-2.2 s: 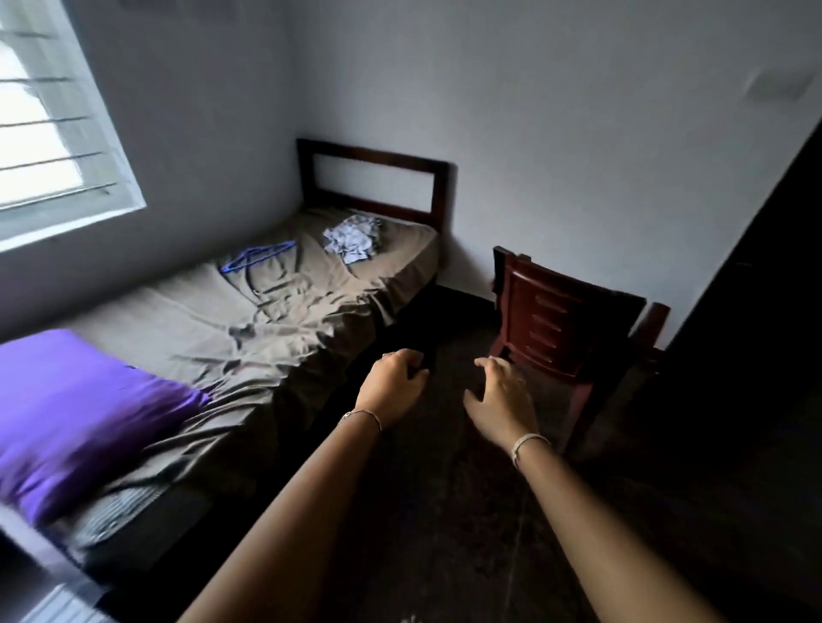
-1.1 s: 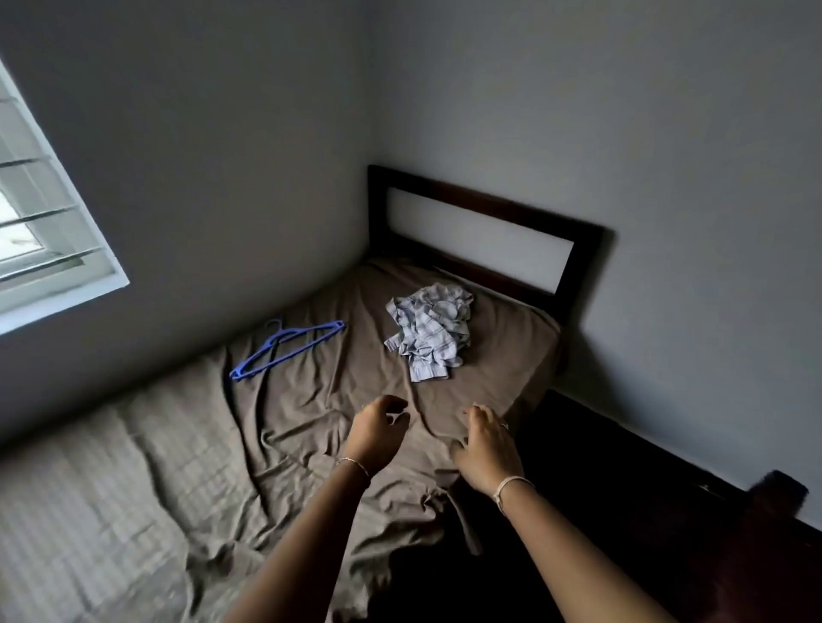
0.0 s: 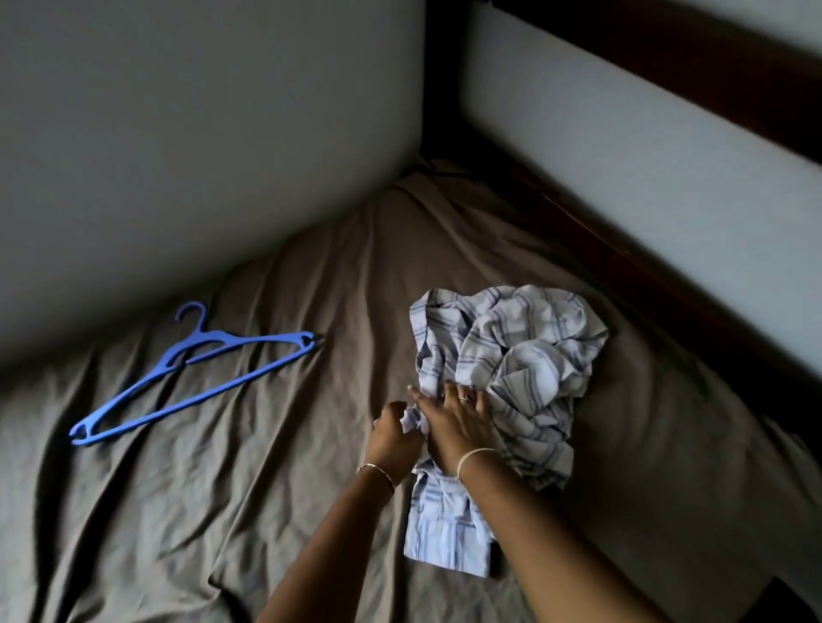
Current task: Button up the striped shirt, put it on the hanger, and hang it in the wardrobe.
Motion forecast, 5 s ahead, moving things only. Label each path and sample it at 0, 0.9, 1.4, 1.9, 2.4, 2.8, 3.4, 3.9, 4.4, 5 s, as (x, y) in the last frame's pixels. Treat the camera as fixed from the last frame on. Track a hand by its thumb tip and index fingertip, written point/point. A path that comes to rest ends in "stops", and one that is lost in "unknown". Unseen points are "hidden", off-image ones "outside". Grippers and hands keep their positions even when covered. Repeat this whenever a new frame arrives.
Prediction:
white striped shirt: (501, 392) (513, 503) outside hidden hidden hidden hidden hidden hidden hidden
left hand: (415, 429)/(407, 413) (425, 473)/(427, 394) outside unknown
right hand: (427, 416)/(414, 378) (537, 448)/(501, 417) unknown

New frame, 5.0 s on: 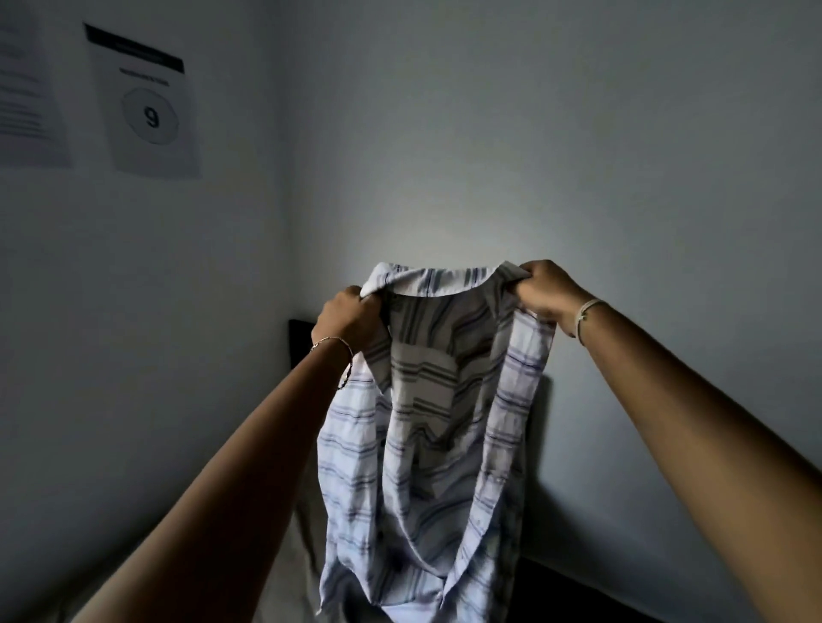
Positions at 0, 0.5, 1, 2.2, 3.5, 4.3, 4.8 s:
white striped shirt: (430, 450) (429, 481) outside (360, 580) outside (373, 594) (373, 594)
left hand: (379, 286)/(367, 305) (355, 273)/(347, 295) (274, 315)/(258, 274) (314, 438)/(313, 432) (373, 508)/(366, 506) (220, 566)/(220, 563) (182, 591)/(184, 590)
right hand: (513, 288)/(513, 296) (537, 275)/(522, 283) (602, 281)/(613, 313) (418, 429)/(421, 432) (405, 520)/(415, 505) (259, 566)/(263, 555) outside/(243, 607)

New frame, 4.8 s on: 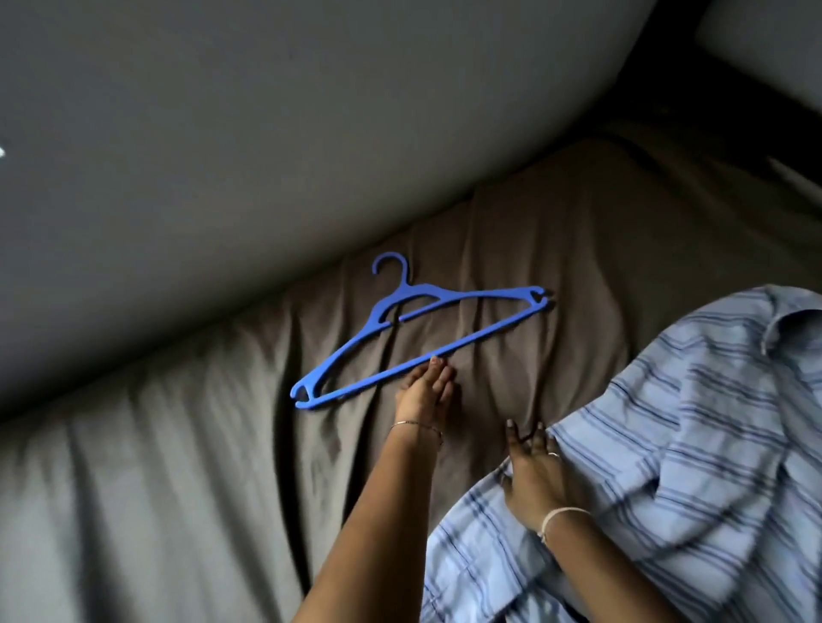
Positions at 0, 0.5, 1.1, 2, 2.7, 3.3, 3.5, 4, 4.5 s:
white striped shirt: (706, 482) (706, 482) (706, 482) (797, 576) (744, 522) (697, 507) (709, 518) (714, 522) (715, 531)
blue plastic hanger: (414, 324) (458, 353) (710, 395) outside outside outside outside outside outside
left hand: (437, 364)/(437, 361) (467, 385)/(461, 382) (716, 451)/(725, 448) outside outside (747, 377)/(730, 356) (730, 339)/(717, 339) (804, 406)/(792, 388) (773, 336)/(746, 330)
right hand: (500, 470)/(512, 418) (518, 486)/(523, 439) outside outside outside outside outside outside outside

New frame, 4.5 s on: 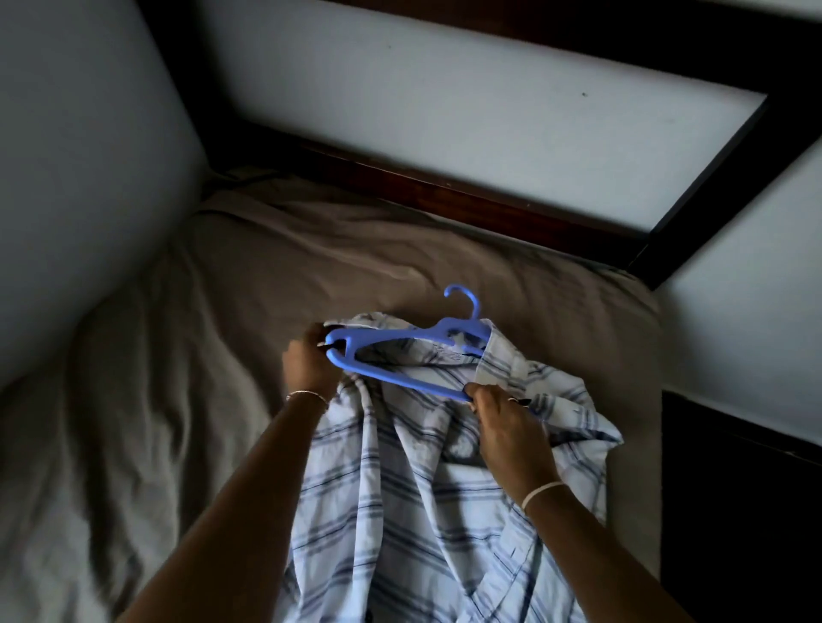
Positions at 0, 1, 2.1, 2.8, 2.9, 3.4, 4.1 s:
white striped shirt: (430, 507) (415, 521) (429, 528) (463, 507) (461, 505) (493, 478) (438, 478)
blue plastic hanger: (452, 356) (450, 361) (470, 375) (486, 379) (484, 380) (480, 352) (447, 364)
left hand: (339, 346)/(333, 345) (341, 297)/(353, 286) (378, 327)/(379, 321) (469, 339)/(457, 325) (472, 344)/(460, 329) (454, 312)/(447, 310) (412, 383)/(392, 384)
right hand: (482, 402)/(471, 388) (469, 410)/(448, 394) (481, 448)/(457, 412) (551, 357)/(573, 375) (534, 365)/(565, 367) (597, 330)/(607, 323) (462, 427)/(460, 399)

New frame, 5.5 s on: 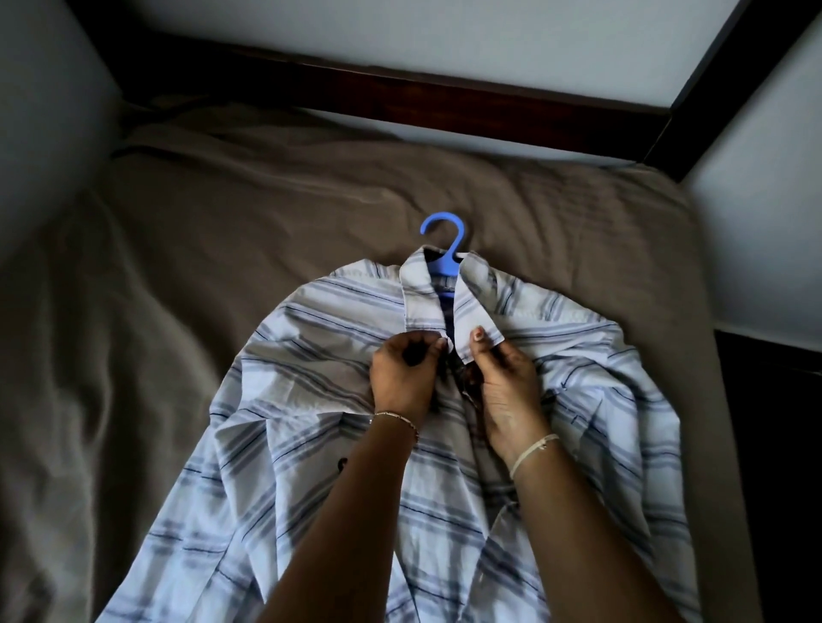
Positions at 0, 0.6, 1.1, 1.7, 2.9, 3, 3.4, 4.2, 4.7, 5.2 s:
left hand: (443, 345)/(441, 341) (432, 347)/(434, 343) (436, 350)/(440, 343) (443, 349)/(441, 347) (442, 359)/(442, 354) (440, 361)/(442, 355) (439, 361)/(441, 356) (436, 361)/(439, 354) stops
right hand: (470, 330)/(460, 330) (451, 306)/(448, 320) (444, 334)/(451, 346) (474, 347)/(463, 343) (455, 342)/(461, 362) (448, 328)/(454, 346) (452, 350)/(454, 343) (445, 356)/(447, 352) (427, 361)/(438, 355) (449, 349)/(443, 353)

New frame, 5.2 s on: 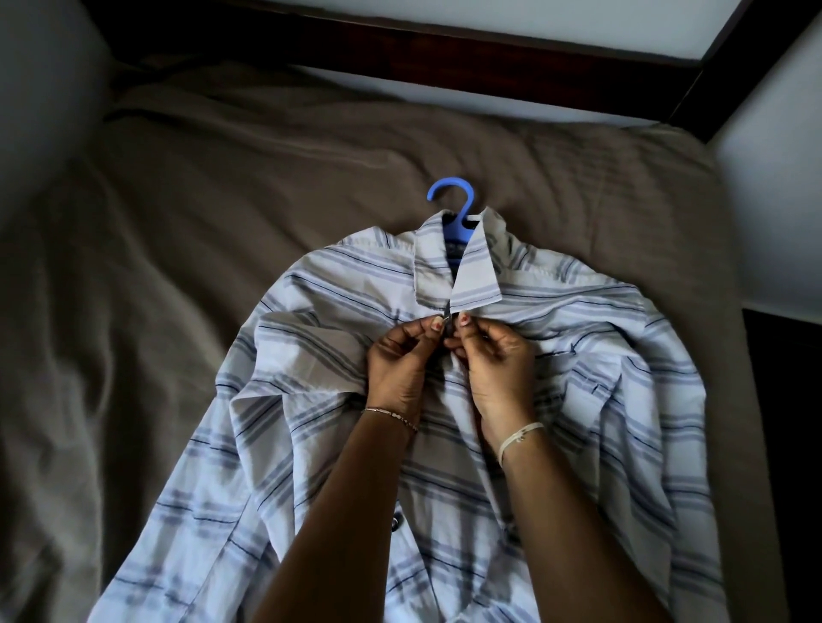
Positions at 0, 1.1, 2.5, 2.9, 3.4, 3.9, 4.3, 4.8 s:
white striped shirt: (447, 447) (444, 448) (453, 514) (424, 551) outside outside (453, 566) (436, 583)
left hand: (441, 330)/(443, 323) (446, 329)/(450, 325) (423, 434)/(401, 386) (379, 507)/(371, 484) outside (393, 587)/(393, 575) (452, 479)/(451, 460) (443, 454)/(456, 455)
right hand: (460, 319)/(454, 324) (451, 333)/(457, 327) (458, 406)/(463, 373) (442, 458)/(439, 434) (383, 473)/(416, 455) (434, 535)/(444, 488) (537, 462)/(624, 414) outside/(467, 536)

